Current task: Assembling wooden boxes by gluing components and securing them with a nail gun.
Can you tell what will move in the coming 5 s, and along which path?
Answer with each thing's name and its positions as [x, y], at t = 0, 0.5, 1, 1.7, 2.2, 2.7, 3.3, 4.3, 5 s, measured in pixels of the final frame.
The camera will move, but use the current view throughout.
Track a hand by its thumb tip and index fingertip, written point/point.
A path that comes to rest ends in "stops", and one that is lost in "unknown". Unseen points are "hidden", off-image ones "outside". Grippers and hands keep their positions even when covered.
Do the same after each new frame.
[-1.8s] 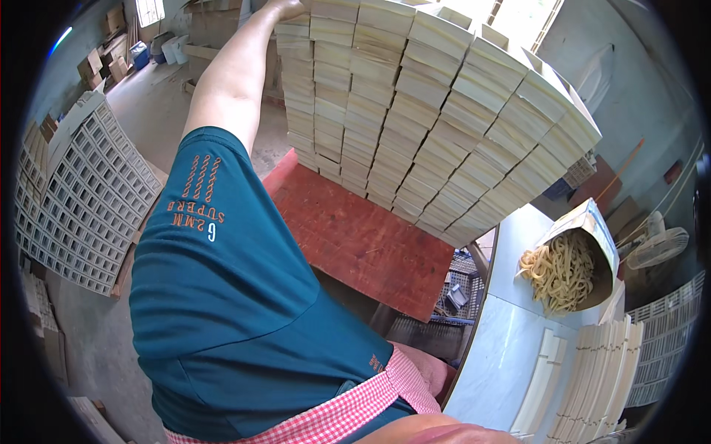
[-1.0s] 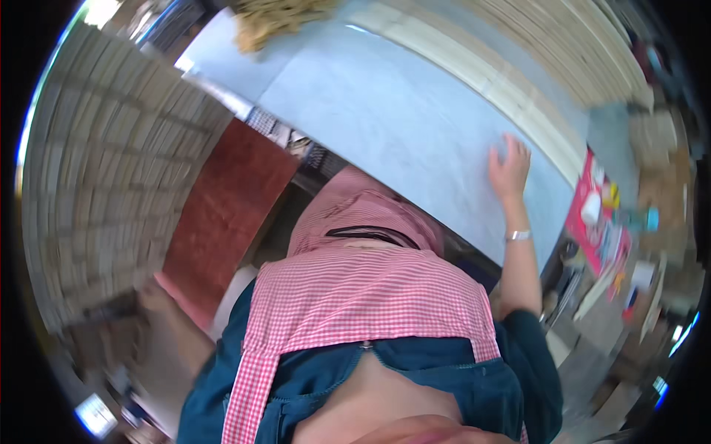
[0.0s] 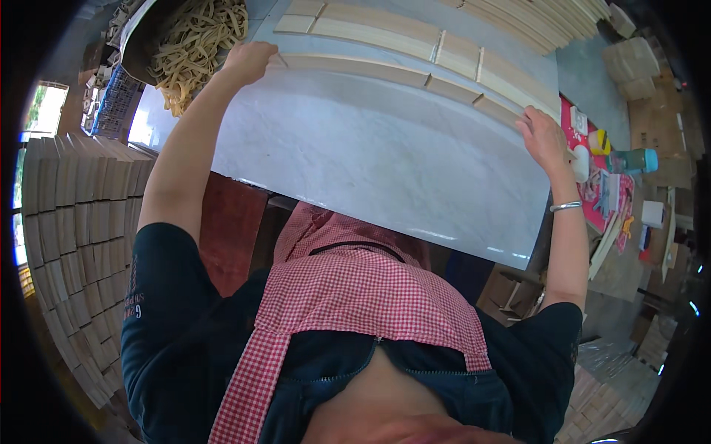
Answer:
grooved wooden strip that folds into a box frame: [409, 77] [402, 94] [363, 115] [368, 126] [362, 137] [347, 141] [351, 142] [402, 119] [378, 126]
tan rubber band: hidden hidden hidden hidden hidden [251, 44] [266, 48] hidden [394, 172]
left hand: [257, 62]/[265, 58] [249, 118]/[255, 108] [279, 106]/[284, 96] [298, 118]/[299, 104] [300, 173]/[304, 113] [305, 173]/[313, 119] [301, 175]/[304, 112] [300, 169]/[298, 111] [297, 163]/[291, 109]
right hand: [523, 127]/[529, 123] [477, 152]/[474, 145] [403, 158]/[407, 154] [375, 162]/[386, 157] [377, 162]/[383, 153] [253, 45]/[261, 41] [282, 42]/[285, 41] [292, 132]/[295, 132] [429, 182]/[424, 171]

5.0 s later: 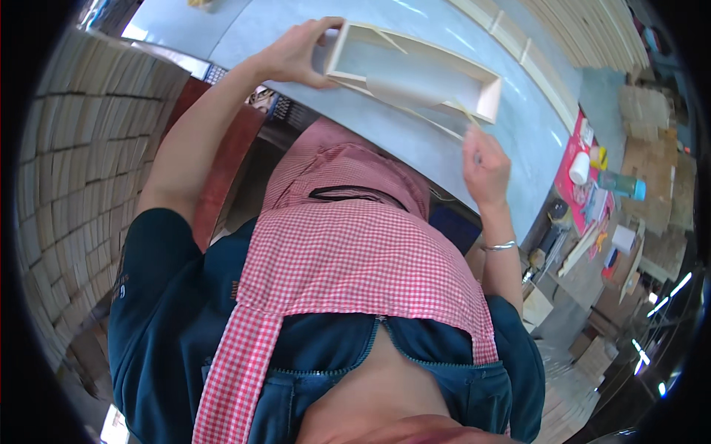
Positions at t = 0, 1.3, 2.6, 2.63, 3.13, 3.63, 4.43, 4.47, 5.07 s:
grooved wooden strip that folds into a box frame: [413, 73] [415, 80] [422, 84] [424, 84] [419, 83] [421, 87] [433, 99] [438, 99] [442, 98]
tan rubber band: [439, 117] [400, 100] [417, 114] [422, 116] [410, 111] [413, 108] hidden hidden hidden
white glue bottle with red nozzle: [579, 168] [579, 168] [579, 168] [579, 168] [579, 168] [579, 168] [579, 168] [584, 170] [603, 162]
left hand: [330, 82]/[343, 24] [331, 56]/[330, 62] [343, 62]/[329, 73] [342, 62]/[330, 72] [329, 73]/[327, 69] [329, 62]/[328, 65] [359, 73]/[364, 54] [358, 73]/[362, 55] [369, 81]/[367, 54]
right hand: [470, 137]/[468, 126] [485, 132]/[491, 114] [338, 76]/[364, 80] [342, 77]/[366, 78] [494, 140]/[489, 137] [503, 139]/[491, 136] [559, 156]/[569, 160] [569, 160]/[580, 167] [595, 162]/[600, 176]

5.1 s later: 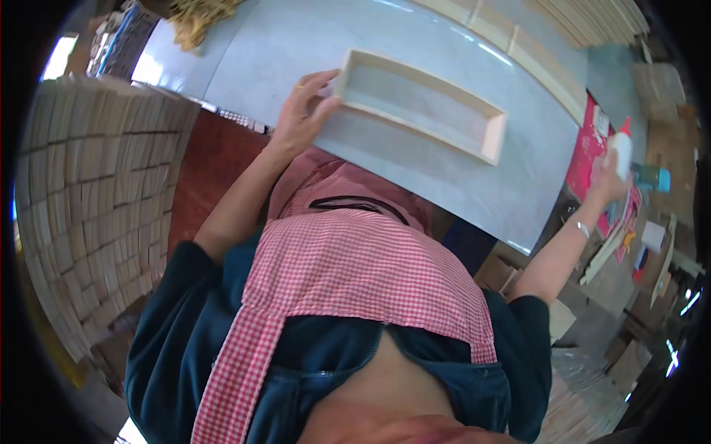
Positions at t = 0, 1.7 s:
white glue bottle with red nozzle: [621, 152] [411, 90]
right hand: [611, 154]/[619, 169] [403, 101]/[438, 73]

